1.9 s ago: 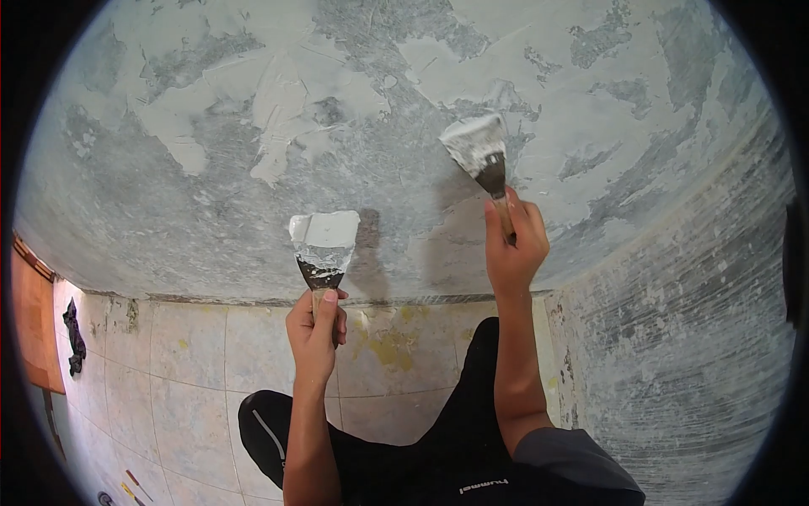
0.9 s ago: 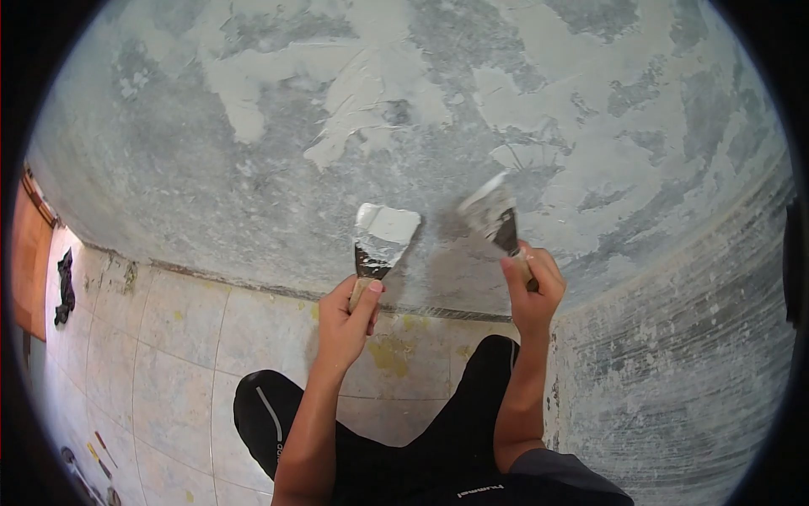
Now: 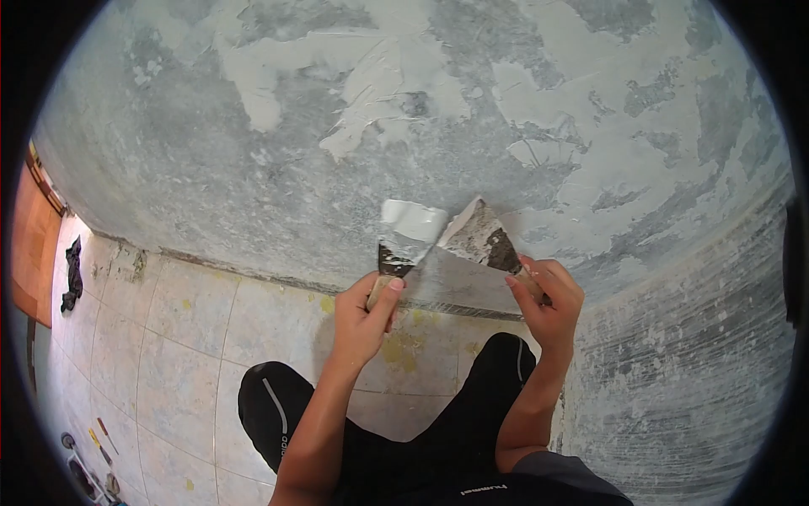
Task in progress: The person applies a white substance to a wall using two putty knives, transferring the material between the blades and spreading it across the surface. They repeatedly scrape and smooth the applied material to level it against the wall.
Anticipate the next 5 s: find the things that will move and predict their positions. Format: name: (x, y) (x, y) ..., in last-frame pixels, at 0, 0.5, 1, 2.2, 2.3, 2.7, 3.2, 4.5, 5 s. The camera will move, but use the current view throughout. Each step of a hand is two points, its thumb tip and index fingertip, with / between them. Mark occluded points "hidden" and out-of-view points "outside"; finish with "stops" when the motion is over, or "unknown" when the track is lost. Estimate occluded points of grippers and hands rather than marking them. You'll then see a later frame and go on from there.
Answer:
putty knife with wooden handle: (499, 252) (487, 247) (583, 157) (529, 132) (538, 116) (535, 106) (603, 109) (609, 220) (586, 132)
right hand: (511, 278)/(521, 256) (506, 278)/(512, 259) (626, 164)/(617, 145) (562, 103)/(569, 106) (569, 88)/(577, 89) (562, 84)/(568, 85) (649, 89)/(644, 76) (643, 215)/(649, 176) (605, 103)/(595, 54)

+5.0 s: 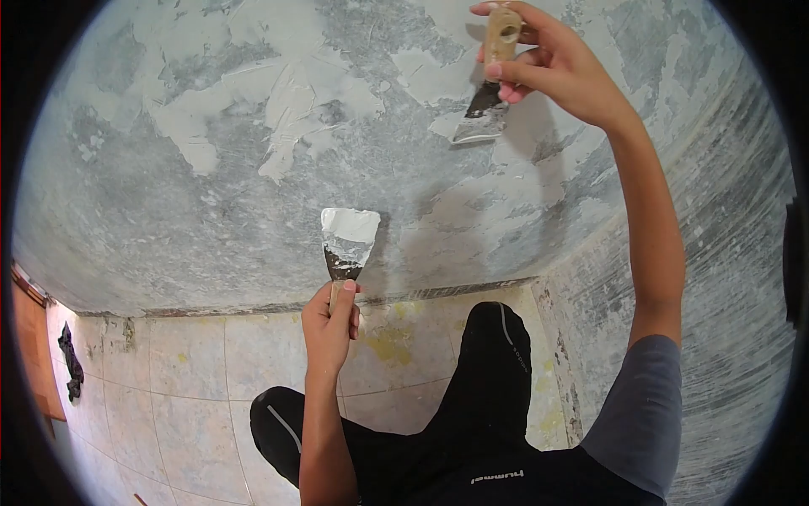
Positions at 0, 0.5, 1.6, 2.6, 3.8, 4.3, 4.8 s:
putty knife with wooden handle: (344, 267) (342, 265) (355, 279) (412, 282) (447, 276) (426, 270) (426, 243)
putty knife with wooden handle: (488, 92) (482, 88) (514, 70) (488, 71) (579, 197) (516, 244) (536, 139)
left hand: (349, 280)/(361, 297) (348, 278)/(361, 293) (359, 291)/(370, 307) (409, 294)/(413, 312) (443, 288)/(446, 306) (429, 284)/(433, 299) (432, 254)/(434, 272)
right hand: (497, 60)/(481, 17) (490, 53)/outside (534, 47)/(534, 3) (506, 64)/(502, 30) (627, 191)/(652, 169) (551, 247)/(573, 240) (568, 159)/(583, 159)

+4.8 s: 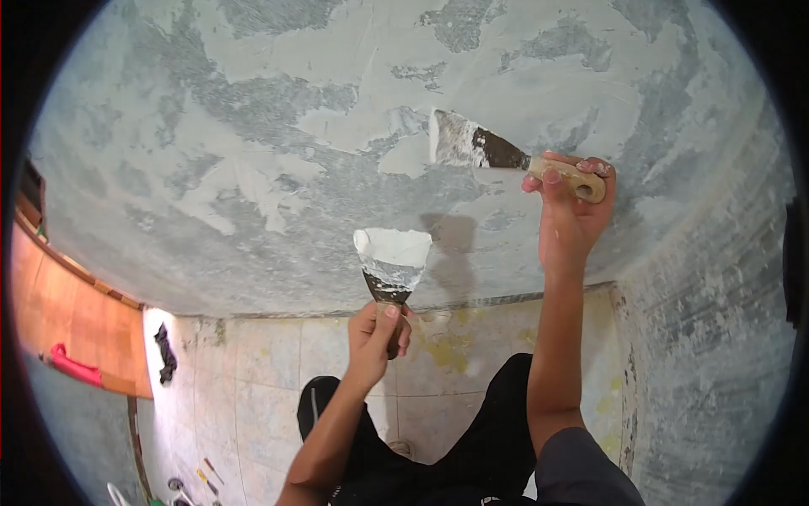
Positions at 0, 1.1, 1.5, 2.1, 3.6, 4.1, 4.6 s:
putty knife with wooden handle: (391, 290) (317, 274) (333, 282) (348, 297) (298, 279) (317, 274) (317, 274)
putty knife with wooden handle: (502, 153) (586, 218) (459, 250) (406, 275) (485, 202) (486, 184) (525, 180)
left hand: (388, 305)/(406, 316) (316, 286)/(340, 301) (331, 293)/(350, 312) (348, 315)/(355, 328) (293, 289)/(322, 303) (314, 283)/(340, 298) (314, 284)/(339, 299)
right hand: (553, 173)/(585, 166) (599, 256)/(608, 243) (489, 287)/(472, 264) (446, 299)/(434, 278) (500, 232)/(503, 215) (509, 222)/(509, 205) (546, 220)/(547, 205)

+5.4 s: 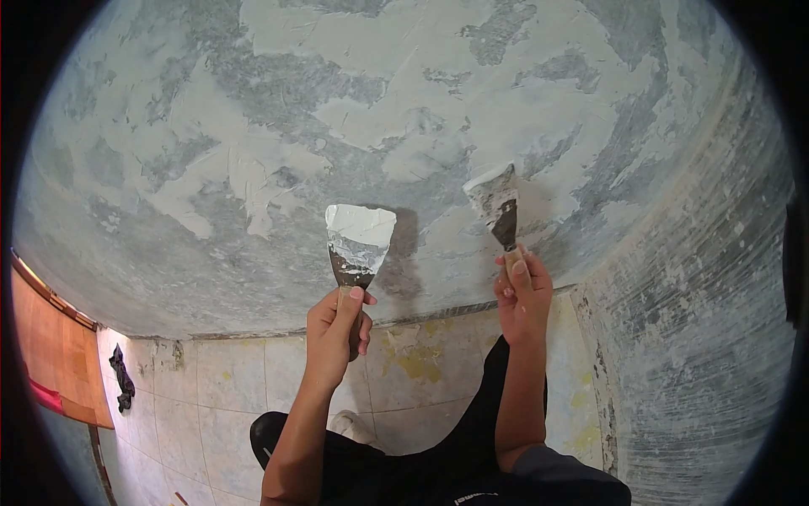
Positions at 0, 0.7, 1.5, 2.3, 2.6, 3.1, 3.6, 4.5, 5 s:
putty knife with wooden handle: (354, 275) (361, 276) (365, 273) (299, 264) (290, 267) (264, 267) (267, 267) (268, 278) (317, 278)
putty knife with wooden handle: (504, 226) (542, 159) (448, 259) (482, 217) (465, 225) (404, 229) (407, 234) (426, 260) (375, 244)
left hand: (354, 286)/(371, 305) (362, 288)/(380, 307) (371, 292)/(375, 308) (299, 276)/(331, 287) (288, 277)/(323, 287) (262, 280)/(300, 286) (261, 280)/(302, 288) (258, 289)/(302, 300) (334, 308)/(321, 316)
right hand: (519, 262)/(510, 243) (560, 185)/(561, 178) (475, 283)/(482, 267) (497, 244)/(503, 228) (475, 253)/(478, 235) (416, 259)/(418, 244) (419, 259)/(424, 246) (437, 284)/(442, 271) (409, 263)/(407, 252)

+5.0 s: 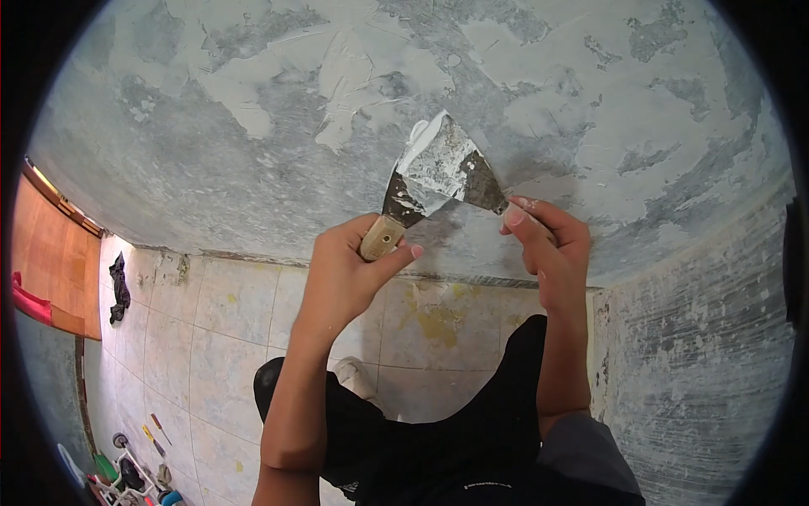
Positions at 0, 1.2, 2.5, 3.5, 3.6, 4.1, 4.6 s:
putty knife with wooden handle: (403, 207) (359, 187) (336, 169) (360, 170) (360, 169) (358, 172) (367, 176)
putty knife with wooden handle: (482, 187) (524, 219) (494, 228) (545, 179) (547, 193) (535, 201) (520, 193)
left hand: (416, 247)/(397, 253) (381, 229)/(363, 233) (361, 210)/(349, 214) (382, 213)/(367, 214) (381, 211)/(366, 213) (381, 215)/(366, 217) (388, 220)/(374, 220)
right hand: (518, 219)/(512, 206) (542, 240)/(548, 227) (513, 256)/(516, 245) (573, 193)/(574, 183) (574, 209)/(575, 196) (563, 217)/(565, 204) (550, 210)/(554, 193)

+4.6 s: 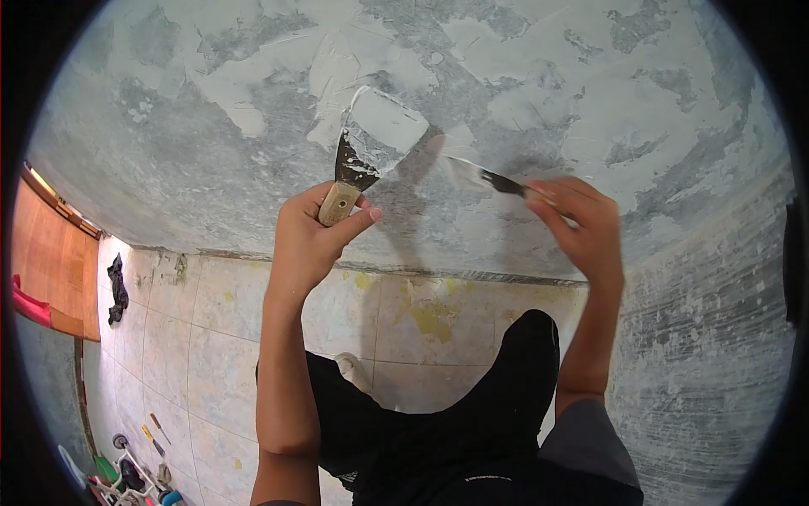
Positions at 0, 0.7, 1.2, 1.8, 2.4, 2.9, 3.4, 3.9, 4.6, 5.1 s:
putty knife with wooden handle: (355, 171) (376, 186) (348, 175) (350, 170) (357, 168) (364, 172) (298, 154) (296, 153) (295, 155) (292, 159)
putty knife with wooden handle: (504, 185) (513, 195) (499, 212) (484, 202) (530, 248) (473, 267) (440, 223) (447, 186) (453, 205) (432, 198)
left hand: (376, 212)/(362, 212) (387, 225)/(373, 225) (374, 215)/(360, 216) (378, 207)/(363, 210) (386, 202)/(373, 208) (384, 197)/(375, 211) (329, 174)/(328, 187) (325, 169)/(325, 184) (326, 177)/(321, 192) (324, 182)/(315, 195)
right hand: (534, 200)/(538, 183) (538, 223)/(541, 208) (518, 238)/(519, 230) (510, 222)/(514, 209) (532, 270)/(531, 257) (455, 284)/(451, 274) (439, 246)/(441, 233) (457, 204)/(468, 203) (464, 226)/(477, 230) (445, 222)/(461, 225)

